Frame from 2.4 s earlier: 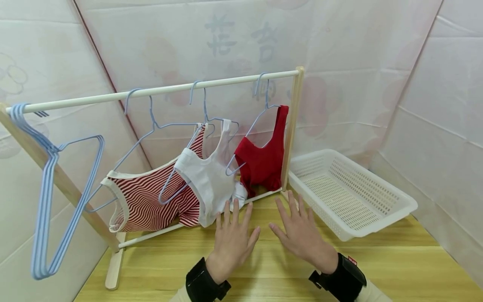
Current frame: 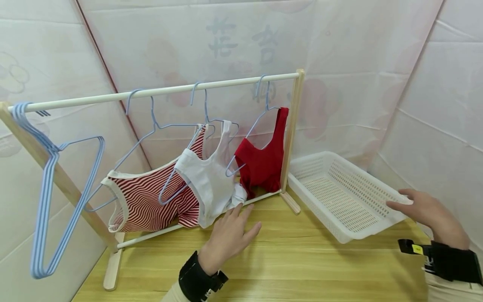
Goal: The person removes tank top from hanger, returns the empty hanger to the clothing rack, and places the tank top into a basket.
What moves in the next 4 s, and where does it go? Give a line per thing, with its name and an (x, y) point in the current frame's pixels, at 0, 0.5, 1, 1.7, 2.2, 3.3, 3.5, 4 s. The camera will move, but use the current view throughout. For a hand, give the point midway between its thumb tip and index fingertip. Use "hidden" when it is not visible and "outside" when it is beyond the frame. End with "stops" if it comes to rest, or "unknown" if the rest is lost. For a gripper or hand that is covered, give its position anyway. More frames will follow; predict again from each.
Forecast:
left hand: (260, 217) (260, 217) (259, 217) (260, 216) (265, 207) (274, 158) (273, 148) (270, 127)

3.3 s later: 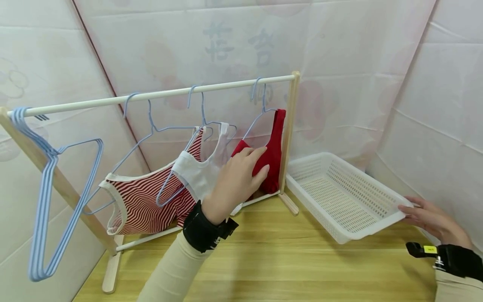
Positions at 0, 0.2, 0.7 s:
left hand: (271, 159) (269, 150) (266, 128)

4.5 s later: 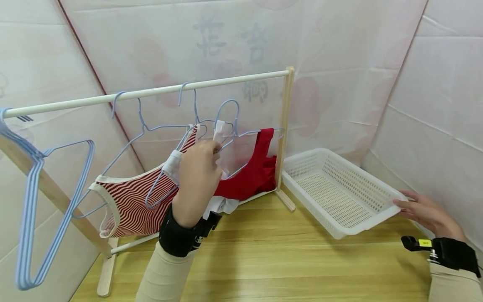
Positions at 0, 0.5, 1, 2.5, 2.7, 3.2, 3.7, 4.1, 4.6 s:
red tank top: (252, 175) (252, 183) (250, 190) (250, 209) stops
light blue wire hanger: (234, 151) (230, 158) (232, 170) (243, 210) (244, 212) (241, 209) (238, 205) (238, 205) (242, 208)
left hand: (220, 154) (212, 161) (212, 169) (227, 213) (229, 213) (224, 211) stops
right hand: (403, 198) (404, 198) (404, 198) (405, 197) (405, 197) (406, 197) (412, 186) (396, 175) (374, 184)

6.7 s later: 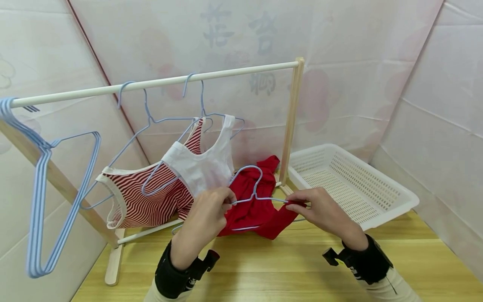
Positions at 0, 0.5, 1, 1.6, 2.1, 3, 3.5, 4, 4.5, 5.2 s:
red tank top: (255, 206) (254, 206) (253, 205) (252, 204) (252, 204) (250, 207) (251, 210) (252, 211) (252, 213) (251, 215)
light blue wire hanger: (251, 209) (244, 204) (237, 201) (226, 197) (222, 195) (232, 191) (247, 199) (253, 197) (252, 188) (247, 190)
left hand: (233, 209) (223, 205) (216, 203) (207, 198) (201, 198) (217, 197) (232, 201) (239, 201) (239, 192) (236, 195)
right hand: (291, 211) (296, 207) (300, 205) (306, 201) (307, 200) (295, 211) (288, 218) (284, 223) (281, 226) (284, 229)

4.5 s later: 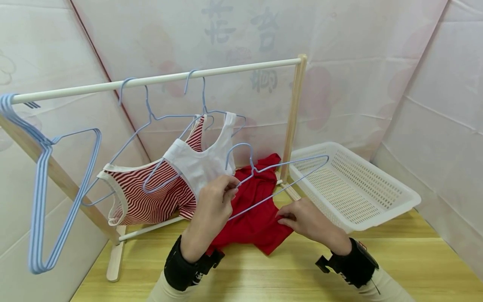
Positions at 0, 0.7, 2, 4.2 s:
red tank top: (253, 211) (252, 213) (249, 223) (249, 223)
light blue wire hanger: (254, 186) (248, 188) (241, 188) (238, 181)
left hand: (240, 190) (238, 193) (232, 193) (232, 182)
right hand: (282, 224) (285, 227) (305, 213) unknown

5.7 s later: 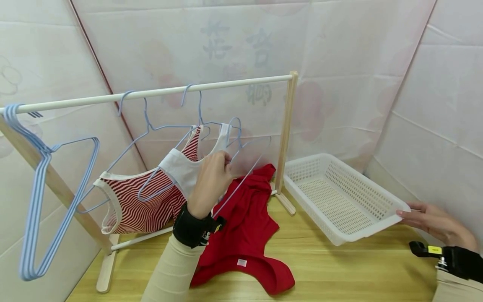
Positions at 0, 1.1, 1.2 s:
light blue wire hanger: (238, 166) (248, 144) (250, 142)
left hand: (233, 164) (240, 139) (242, 139)

